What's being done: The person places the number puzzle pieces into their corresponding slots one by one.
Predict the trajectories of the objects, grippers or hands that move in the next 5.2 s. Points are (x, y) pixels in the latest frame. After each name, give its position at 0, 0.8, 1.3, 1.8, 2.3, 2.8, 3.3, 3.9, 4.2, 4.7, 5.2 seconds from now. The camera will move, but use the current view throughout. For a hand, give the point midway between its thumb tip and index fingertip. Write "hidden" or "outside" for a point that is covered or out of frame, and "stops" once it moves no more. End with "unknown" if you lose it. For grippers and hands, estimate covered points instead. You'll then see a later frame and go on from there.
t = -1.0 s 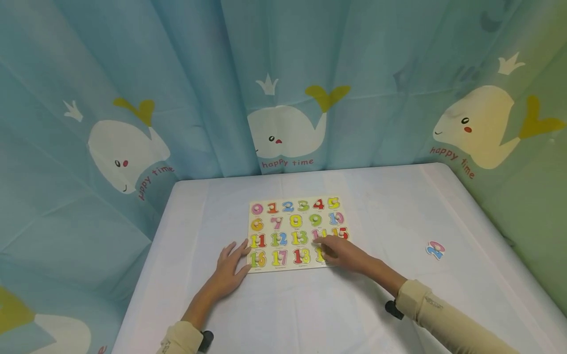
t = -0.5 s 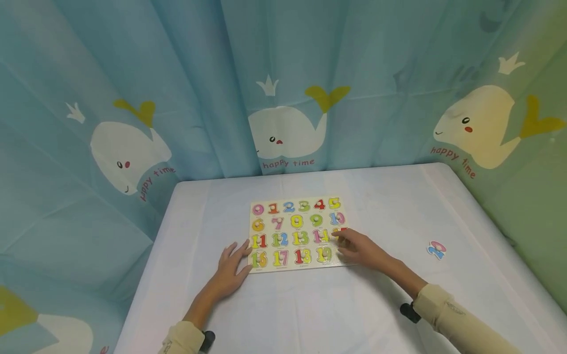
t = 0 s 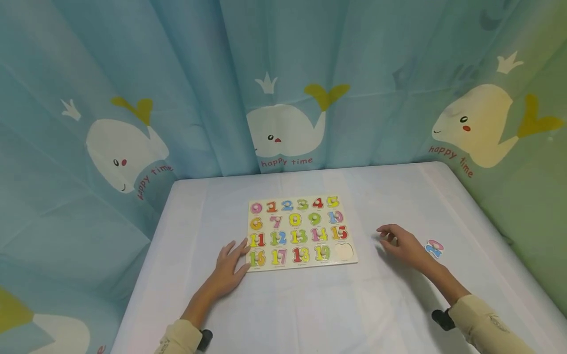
blue and pink number 20 puzzle piece: (434, 248) (433, 248) (411, 243) (361, 246) (345, 251) stops
right hand: (381, 238) (435, 248) (414, 240) (361, 244) (344, 249) (342, 248) (344, 247) (341, 247) (345, 244) (357, 239) (364, 239)

